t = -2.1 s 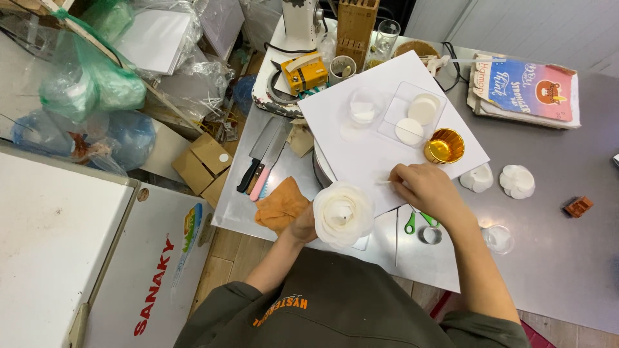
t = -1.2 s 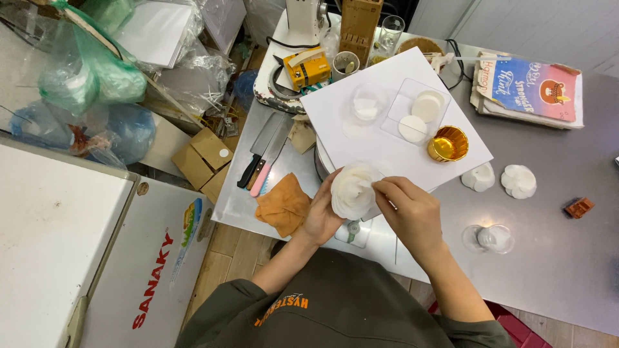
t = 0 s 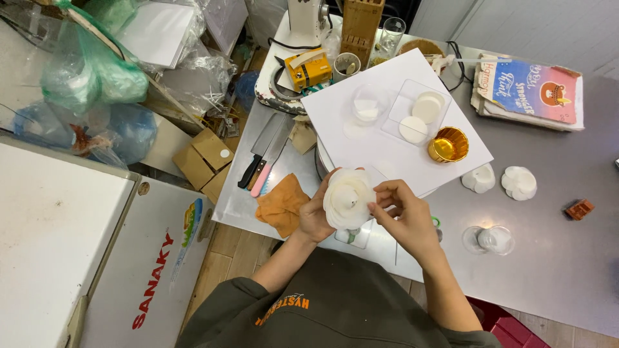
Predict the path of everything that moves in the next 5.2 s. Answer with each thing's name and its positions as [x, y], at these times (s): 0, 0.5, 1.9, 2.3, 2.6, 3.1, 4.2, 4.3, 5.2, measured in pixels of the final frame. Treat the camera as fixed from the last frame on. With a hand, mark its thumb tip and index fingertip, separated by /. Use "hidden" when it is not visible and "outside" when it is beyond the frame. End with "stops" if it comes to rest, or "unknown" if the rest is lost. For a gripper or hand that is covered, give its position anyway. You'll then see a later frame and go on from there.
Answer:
white paper flower: [349, 199] [353, 212] [350, 200] [355, 192] [354, 194] [354, 190] [345, 192] [345, 191] [351, 191]
small white paper petal: hidden hidden [393, 169] [372, 185] [368, 182] hidden hidden hidden hidden
small white paper petal: hidden hidden hidden hidden hidden hidden [388, 160] [386, 164] [357, 181]
left hand: [323, 190]/[342, 168] [333, 185]/[362, 189] [328, 216]/[347, 180] [321, 193]/[344, 168] [325, 188]/[343, 171] [331, 190]/[341, 169] [315, 185]/[335, 166] [316, 184]/[336, 167] [330, 187]/[340, 172]
right hand: [371, 205]/[377, 191] [375, 196]/[366, 182] [400, 174]/[406, 166] [386, 189]/[385, 180] [380, 188]/[380, 181] [374, 181]/[381, 179] [393, 164]/[393, 156] [394, 166]/[394, 156] [365, 185]/[367, 180]

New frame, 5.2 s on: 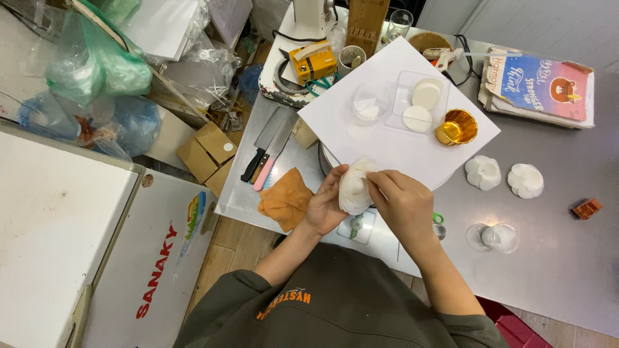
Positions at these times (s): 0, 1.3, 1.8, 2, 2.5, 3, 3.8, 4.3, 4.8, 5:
white paper flower: [356, 188] [352, 195] [356, 193] [354, 194] [357, 197] [358, 198] [354, 193] [352, 193] [355, 205] [357, 202]
small white paper petal: hidden hidden hidden hidden hidden hidden [386, 158] [381, 159] [399, 164] [410, 164]
left hand: [335, 183]/[345, 167] [321, 183]/[354, 158] [332, 183]/[359, 184] [333, 184]/[360, 182] [338, 186]/[363, 182] [336, 189]/[360, 184] [330, 180]/[356, 168] [328, 184]/[354, 166] [332, 184]/[360, 167] [336, 183]/[363, 166]
right hand: [371, 181]/[373, 176] [379, 190]/[382, 187] [384, 190]/[381, 175] [373, 195]/[361, 179] [369, 195]/[366, 185] [366, 192]/[367, 186] [391, 168]/[400, 161] [381, 167]/[392, 154] [395, 167]/[394, 161] [408, 166]/[410, 163]

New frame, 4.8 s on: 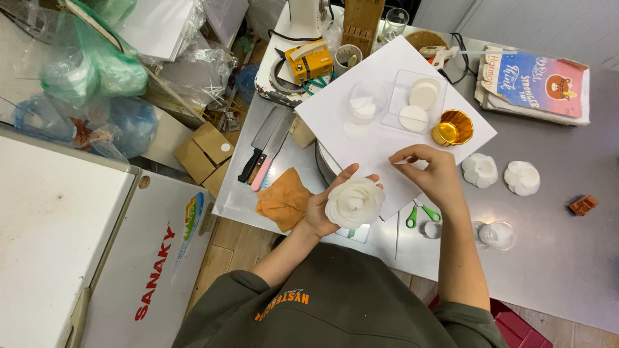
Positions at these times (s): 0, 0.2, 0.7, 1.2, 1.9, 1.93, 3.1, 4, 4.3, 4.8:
small white paper petal: [398, 161] [409, 162] [370, 178] [368, 179] [363, 184] [363, 184] hidden hidden hidden hidden
left hand: [330, 183]/[359, 165] [335, 182]/[361, 165] [338, 179]/[362, 162] [338, 178]/[361, 162] [337, 180]/[360, 165] [338, 180]/[359, 165] [334, 181]/[357, 166] [334, 184]/[361, 184] [331, 201]/[355, 180] [325, 183]/[356, 169]
right hand: [393, 165]/[392, 158] [407, 163]/[409, 160] [383, 187]/[380, 177] [382, 184]/[380, 177] [371, 185]/[371, 180] [371, 186]/[371, 181] [385, 182]/[385, 173] [382, 181]/[387, 183] [382, 187]/[380, 179] [377, 177]/[375, 171]

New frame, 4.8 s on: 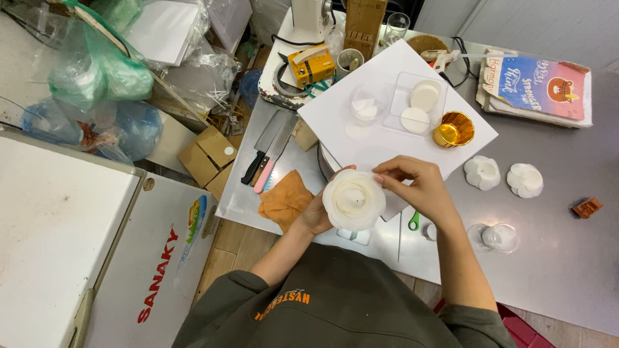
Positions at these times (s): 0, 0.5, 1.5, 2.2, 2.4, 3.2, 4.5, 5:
white paper flower: [354, 199] [348, 204] [346, 207] [343, 213] [342, 213] [351, 211] [355, 214] [359, 214]
small white paper petal: hidden hidden hidden [365, 97] [372, 110] [372, 202] [365, 202] [375, 201]
left hand: [326, 185]/[357, 171] [322, 191]/[351, 177] [317, 194]/[349, 180] [314, 202]/[348, 181] [315, 201]/[348, 181] [324, 210]/[352, 179] [337, 215]/[356, 183] [338, 216]/[357, 183]
right hand: [378, 179]/[376, 173] [367, 102]/[364, 92] [371, 109]/[368, 106] [374, 99]/[366, 91] [384, 103]/[385, 103] [382, 205]/[385, 202] [374, 205]/[376, 199] [384, 206]/[388, 201]

